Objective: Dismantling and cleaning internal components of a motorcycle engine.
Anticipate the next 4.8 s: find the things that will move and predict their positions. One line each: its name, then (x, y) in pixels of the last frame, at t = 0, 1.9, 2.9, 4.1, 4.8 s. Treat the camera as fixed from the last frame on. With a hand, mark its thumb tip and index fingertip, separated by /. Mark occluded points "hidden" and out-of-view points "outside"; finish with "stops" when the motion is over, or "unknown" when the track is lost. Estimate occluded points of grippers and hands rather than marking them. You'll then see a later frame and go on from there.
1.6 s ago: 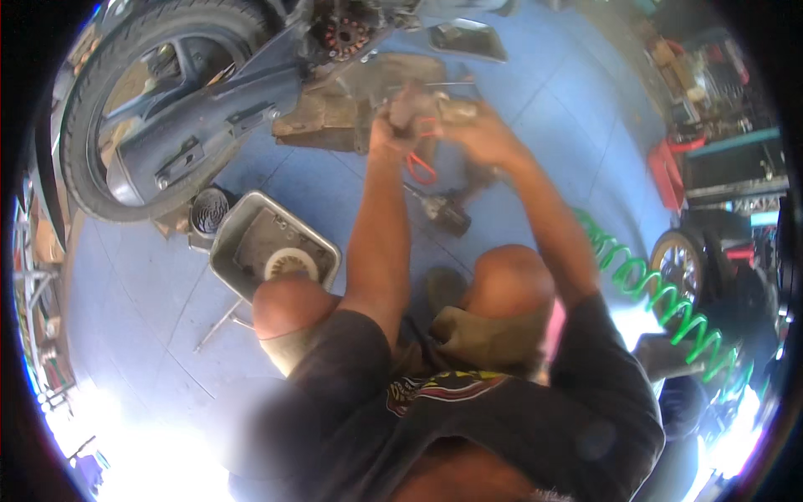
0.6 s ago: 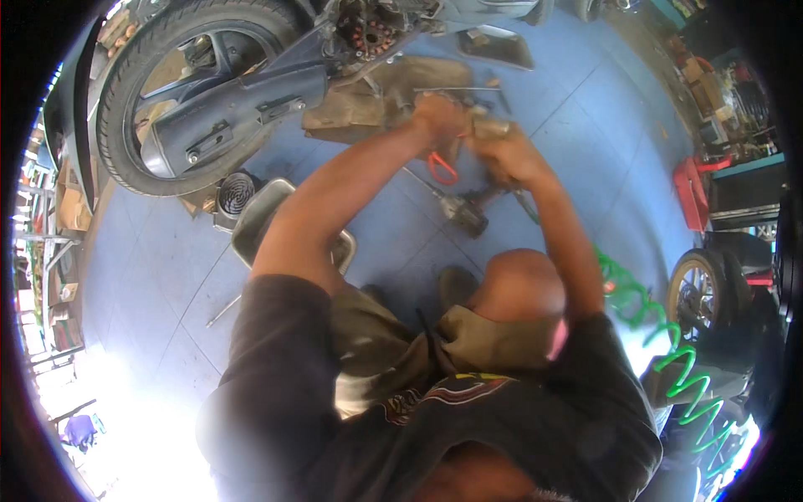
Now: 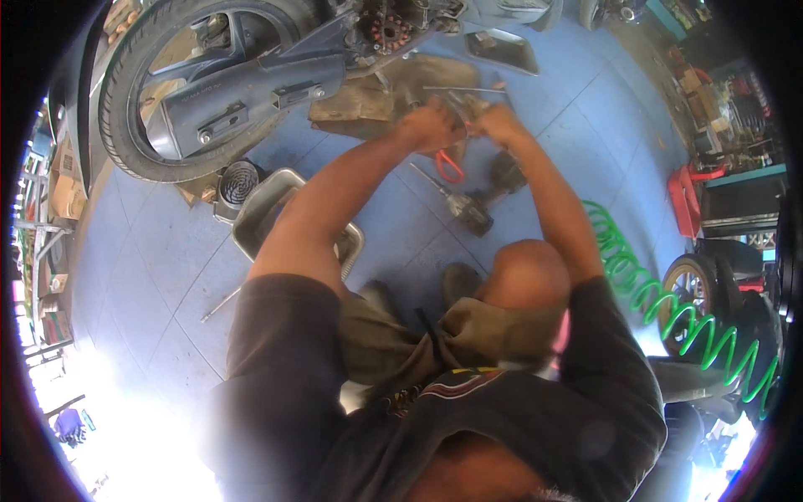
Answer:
metal air blow gun: (474, 110) (454, 152) (448, 141) (418, 169) (406, 176)
green coiled air hose: (665, 307) (665, 367) (670, 437) (462, 247) (455, 246)
left hand: (447, 136)/(452, 130) (409, 119)/(408, 112) (407, 131)/(418, 122) (389, 147)/(380, 140) (371, 184)/(374, 162)
right hand: (469, 125)/(476, 129) (439, 165)/(446, 162) (438, 149)/(448, 160) (407, 180)/(415, 186) (399, 189)/(410, 199)

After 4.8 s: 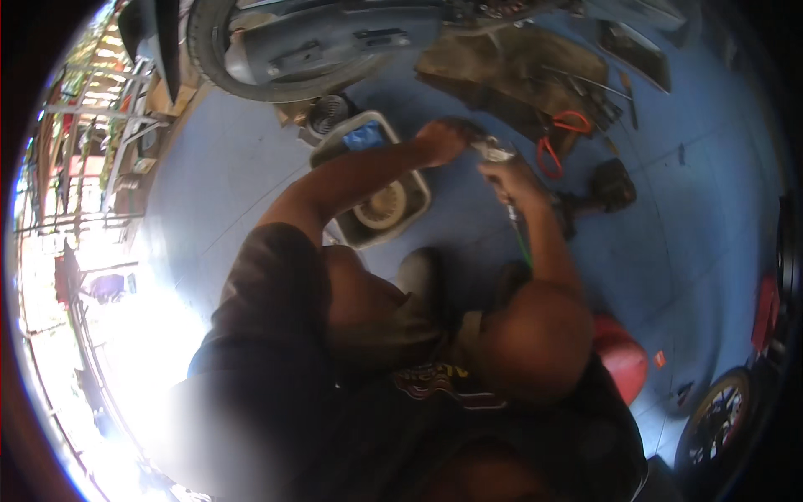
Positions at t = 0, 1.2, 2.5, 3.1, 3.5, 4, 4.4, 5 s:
metal air blow gun: (496, 153) (529, 67) outside (542, 20) (579, 38) (579, 23) (567, 45) (541, 43)
green coiled air hose: (523, 245) (545, 204) (772, 274) (756, 359) (715, 413) (734, 382) (709, 378) (698, 328)
stator with copper coils: outside outside hidden (502, 8) (553, 8) (540, 6) (522, 12) (522, 13)
left hand: (462, 151)/(471, 130) (472, 160)/(469, 148) (535, 23)/(529, 23) (513, 8)/(506, 17) outside outside (509, 2)/outside (509, 10)/(513, 12)
right hand: (484, 164)/(494, 178) (513, 72)/(516, 82) (520, 5)/(533, 1) (532, 34)/(536, 30) (570, 51)/(573, 40) (573, 35)/(581, 32) (556, 58)/(560, 57) (536, 65)/(542, 70)

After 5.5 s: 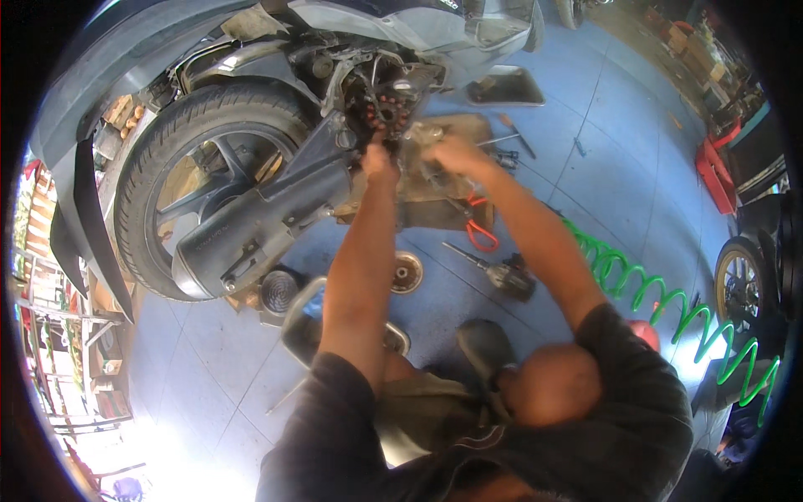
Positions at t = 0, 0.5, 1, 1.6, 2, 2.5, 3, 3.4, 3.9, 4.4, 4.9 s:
metal air blow gun: (428, 136) (450, 136) (436, 134) (440, 144) (440, 136) (436, 152) (468, 289) (485, 302) stops
green coiled air hose: (665, 301) (671, 294) (669, 303) (673, 313) (640, 294) (653, 301) (693, 374) (710, 423) hidden hidden hidden
stator with copper coils: (388, 114) (405, 109) (394, 105) (407, 104) (400, 107) (394, 112) (388, 114) (378, 122) hidden hidden hidden
left hand: (380, 128)/(381, 128) (389, 112)/(389, 115) (384, 103)/(394, 100) (392, 115)/(399, 112) (387, 119)/(397, 116) (391, 125)/(396, 117) (386, 129)/(388, 134) (393, 129)/(395, 122) (389, 130)/(383, 133) (391, 143)/(384, 139) (352, 58)/(336, 58)
right hand: (429, 161)/(430, 158) (445, 155)/(443, 145) (437, 151)/(435, 140) (436, 162)/(434, 152) (435, 159)/(435, 153) (436, 173)/(436, 169) (457, 296)/(469, 294) (454, 256)/(463, 245) (368, 101)/(372, 91) (362, 73)/(369, 90) (366, 75)/(365, 75)

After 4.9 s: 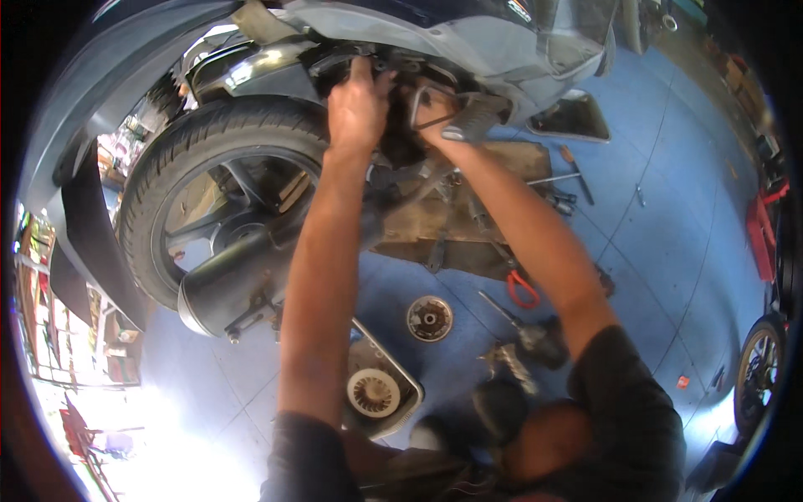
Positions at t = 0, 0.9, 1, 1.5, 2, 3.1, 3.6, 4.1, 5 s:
stator with copper coils: hidden (425, 157) (425, 157) (456, 183) (415, 210) (562, 152) (562, 154) (541, 132) (475, 103)
left hand: (391, 72)/(371, 69) (391, 84)/(383, 73) (387, 89)/(382, 72) (380, 89)/(381, 69) (402, 164)/(394, 143) (568, 167)/(546, 125) (408, 142)/(421, 139) (428, 62)/(438, 72) (500, 186)/(449, 123)
right hand: (408, 91)/(407, 90) (394, 84)/(396, 89) (393, 87)/(392, 89) (433, 128)/(436, 118) (413, 185)/(402, 143) (597, 195)/(574, 110) (583, 160)/(556, 141) (569, 126)/(533, 99) (510, 107)/(491, 81)

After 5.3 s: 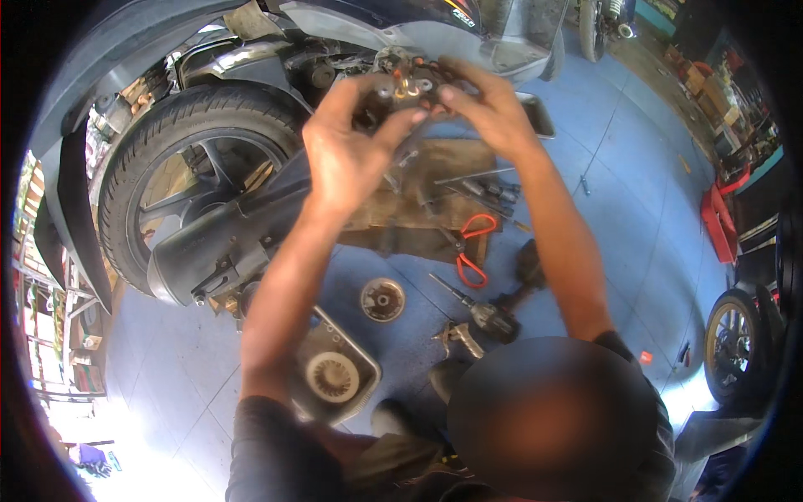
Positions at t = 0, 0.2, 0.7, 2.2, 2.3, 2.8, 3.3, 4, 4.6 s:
stator with copper coils: (412, 88) (421, 86) (424, 89) (438, 98) (436, 98) (428, 95) (419, 104) (423, 93) (414, 95)
left hand: (420, 116)/(395, 85) (430, 115)/(422, 90) (431, 124)/(421, 100) (441, 119)/(431, 94) (440, 121)/(430, 95) (444, 113)/(430, 89) (423, 133)/(422, 91) (434, 116)/(414, 70) (435, 117)/(400, 102)
right hand: (444, 88)/(447, 63) (446, 95)/(443, 64) (445, 123)/(437, 65) (470, 121)/(464, 80) (463, 113)/(455, 96) (465, 113)/(459, 83) (459, 131)/(459, 113) (466, 91)/(465, 77) (472, 55)/(455, 67)

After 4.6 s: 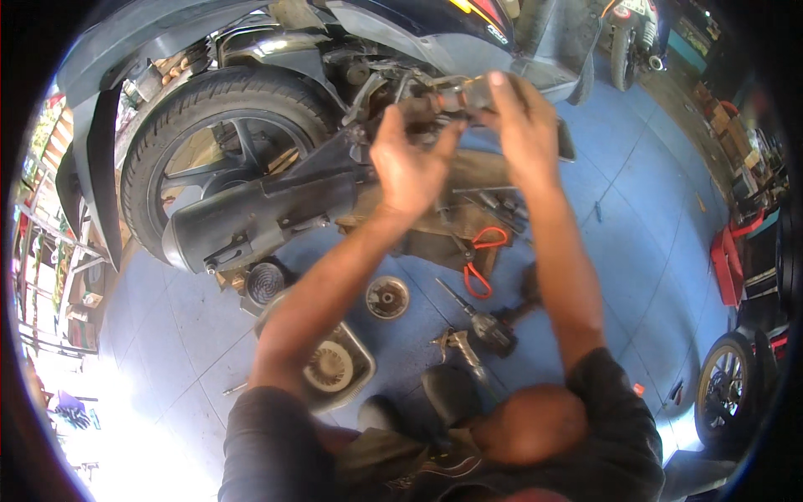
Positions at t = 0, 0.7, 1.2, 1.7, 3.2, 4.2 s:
stator with copper coils: (442, 103) (444, 112) (451, 118) (418, 134) (447, 121) (448, 111)
left hand: (459, 127)/(428, 109) (444, 129)/(428, 103) (439, 126)/(431, 105) (387, 166)/(382, 136) (430, 125)/(431, 100) (441, 121)/(434, 99)
right hand: (500, 72)/(483, 81) (471, 116)/(493, 89) (456, 120)/(488, 113) (402, 181)/(428, 156) (465, 144)/(487, 110) (478, 133)/(492, 122)

